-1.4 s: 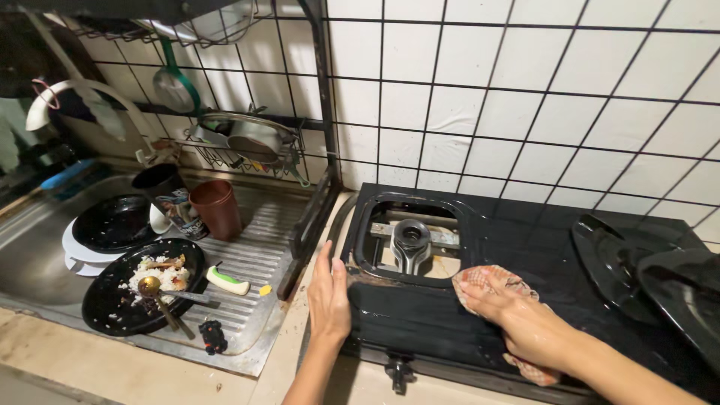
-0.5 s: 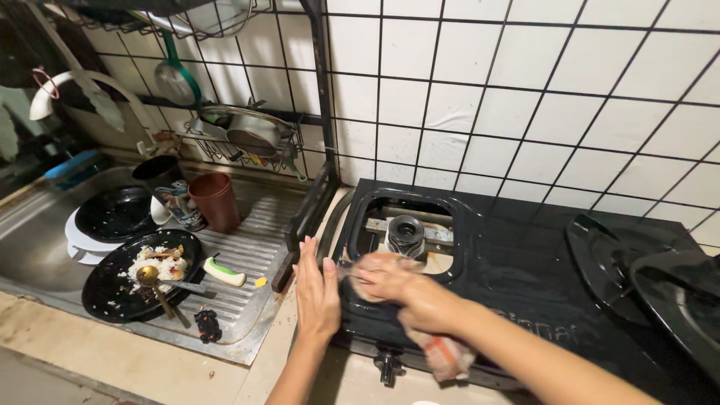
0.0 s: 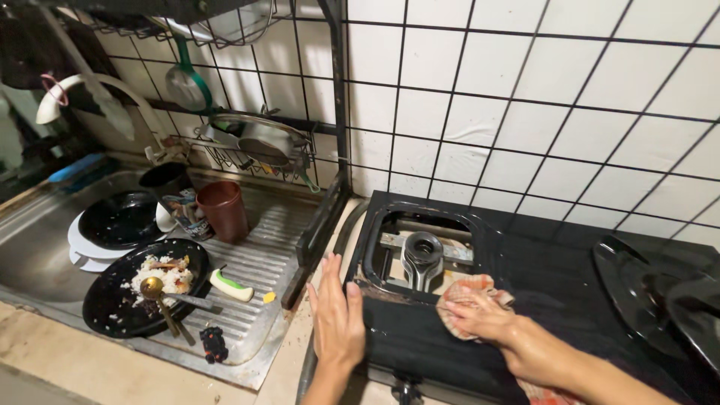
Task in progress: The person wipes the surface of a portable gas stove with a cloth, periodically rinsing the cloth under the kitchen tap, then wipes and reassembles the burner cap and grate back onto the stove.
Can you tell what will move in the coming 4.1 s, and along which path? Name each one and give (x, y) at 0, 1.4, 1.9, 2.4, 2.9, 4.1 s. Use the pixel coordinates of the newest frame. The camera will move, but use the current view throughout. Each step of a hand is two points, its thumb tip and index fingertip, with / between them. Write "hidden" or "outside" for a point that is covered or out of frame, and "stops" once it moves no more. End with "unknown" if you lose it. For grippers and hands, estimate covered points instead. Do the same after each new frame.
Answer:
orange and white checked cloth: (481, 315) (486, 322) (378, 285) (460, 350) (418, 282) (565, 325)
right hand: (508, 344)/(457, 326) (504, 351)/(454, 329) (346, 292)/(330, 269) (458, 341)/(415, 317) (407, 224)/(392, 212) (540, 328)/(553, 287)

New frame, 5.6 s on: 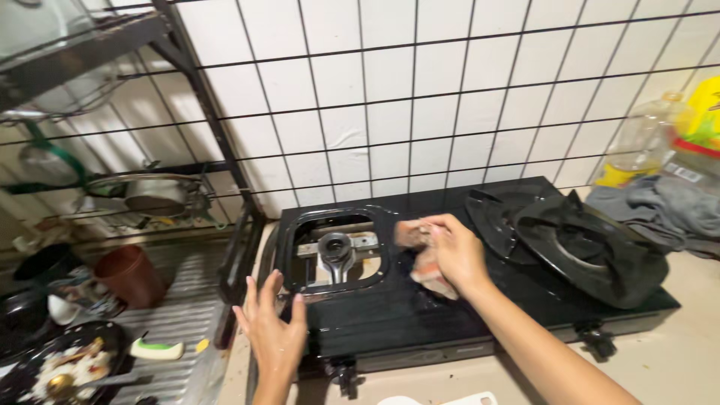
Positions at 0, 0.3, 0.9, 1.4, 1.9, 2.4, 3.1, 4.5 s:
orange and white checked cloth: (428, 256) (460, 252) (396, 229) (434, 260) (394, 232) (438, 212) (448, 239) (296, 322)
left hand: (300, 297)/(275, 271) (327, 295)/(296, 266) (330, 292)/(295, 270) (327, 293)/(295, 273) (322, 287)/(295, 275) (322, 281)/(292, 274) (318, 285)/(291, 276) (187, 355)/(197, 324)
right hand: (434, 228)/(426, 223) (448, 271)/(450, 243) (399, 241)/(383, 215) (431, 269)/(430, 243) (375, 236)/(381, 214) (423, 211)/(422, 194) (436, 237)/(434, 217) (296, 344)/(276, 319)

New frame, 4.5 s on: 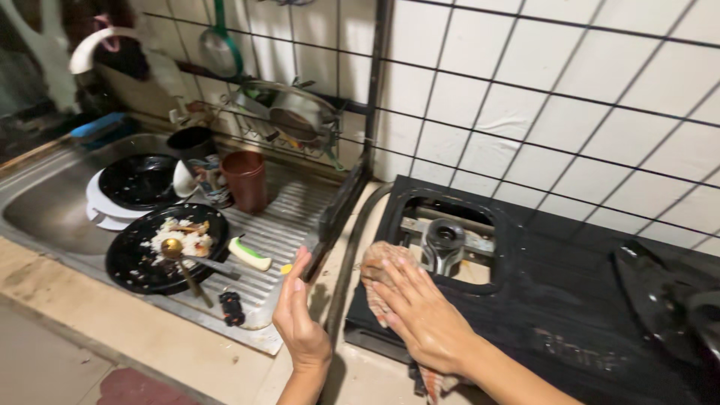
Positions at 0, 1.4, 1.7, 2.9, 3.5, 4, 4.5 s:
orange and white checked cloth: (396, 295) (342, 308) (348, 312) (344, 315) (403, 294) (472, 362) (375, 310)
left hand: (296, 282)/(308, 255) (269, 325)/(268, 301) (266, 323)/(266, 300) (268, 337)/(275, 317) (325, 337)/(321, 315) (358, 371)/(362, 308) (347, 372)/(330, 293)
right hand: (389, 317)/(376, 283) (341, 342)/(335, 289) (353, 353)/(345, 291) (352, 359)/(340, 308) (409, 293)/(418, 275) (485, 404)/(465, 349) (376, 348)/(360, 304)

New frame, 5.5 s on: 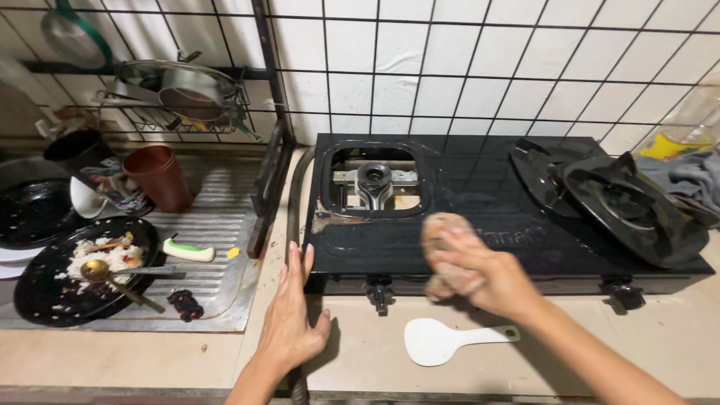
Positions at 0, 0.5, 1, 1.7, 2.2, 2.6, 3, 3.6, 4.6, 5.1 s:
orange and white checked cloth: (450, 254) (313, 248) (493, 259) (526, 257) (526, 256) (486, 260) (481, 250) (552, 255) (496, 259) (465, 258)
left hand: (325, 313)/(290, 241) (299, 316)/(243, 255) (348, 277)/(326, 232) (354, 239)/(315, 212) (359, 241)/(318, 211) (359, 241)/(321, 211) stops
right hand: (457, 274)/(435, 254) (326, 281)/(296, 251) (499, 283)/(483, 263) (528, 277)/(517, 250) (534, 284)/(520, 250) (493, 287)/(480, 258) (479, 278)/(469, 244) (555, 280)/(546, 245) (491, 286)/(496, 253) (452, 294)/(460, 249)

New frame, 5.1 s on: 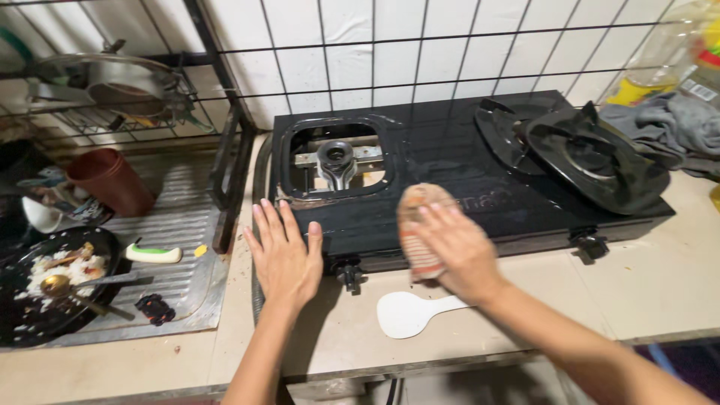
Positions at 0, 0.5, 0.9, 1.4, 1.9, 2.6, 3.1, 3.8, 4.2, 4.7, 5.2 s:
orange and white checked cloth: (424, 231) (373, 233) (411, 197) (363, 170) (417, 157) (353, 119) (275, 137) (270, 165) (260, 191) (280, 222) (275, 214)
left hand: (316, 225)/(280, 203) (308, 226)/(270, 206) (277, 231)/(252, 210) (278, 223)/(255, 200) (312, 188)/(282, 166) (328, 200)/(279, 183) (324, 199)/(276, 184) (272, 191)/(230, 180) (235, 201)/(217, 184) (223, 218)/(239, 205) (285, 216)/(252, 190)
right hand: (415, 269)/(416, 223) (388, 262)/(369, 233) (416, 215)/(410, 181) (359, 164)/(364, 145) (425, 183)/(411, 148) (354, 126)/(346, 111) (276, 150)/(266, 146) (267, 164)/(259, 162) (265, 187)/(255, 190) (263, 194)/(253, 197) (329, 205)/(324, 196)

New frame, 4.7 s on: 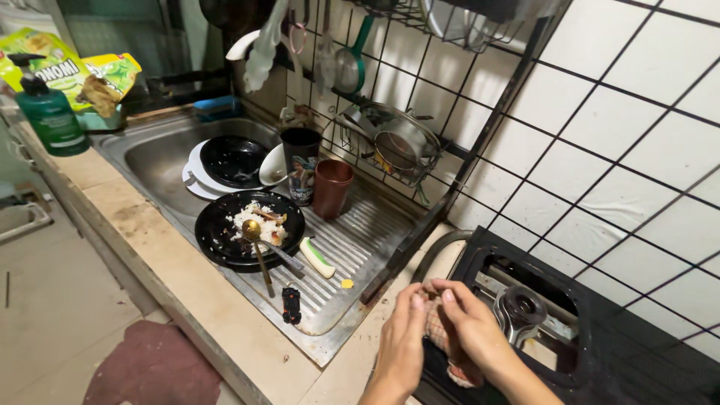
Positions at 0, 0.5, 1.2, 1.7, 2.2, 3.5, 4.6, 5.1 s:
orange and white checked cloth: (446, 332) (439, 316) (437, 318) (459, 265) (415, 348) (407, 352) (449, 286) (420, 337)
left hand: (414, 299)/(422, 289) (450, 328)/(432, 277) (446, 304)/(440, 275) (473, 255)/(467, 243) (420, 354)/(422, 313) (415, 363)/(414, 320) (458, 283)/(459, 249) (432, 339)/(434, 297)
right hand: (444, 292)/(430, 286) (492, 348)/(489, 333) (475, 338)/(482, 322) (466, 333)/(474, 316) (463, 334)/(469, 315) (466, 331)/(468, 314) (474, 329)/(477, 306) (472, 336)/(472, 314)

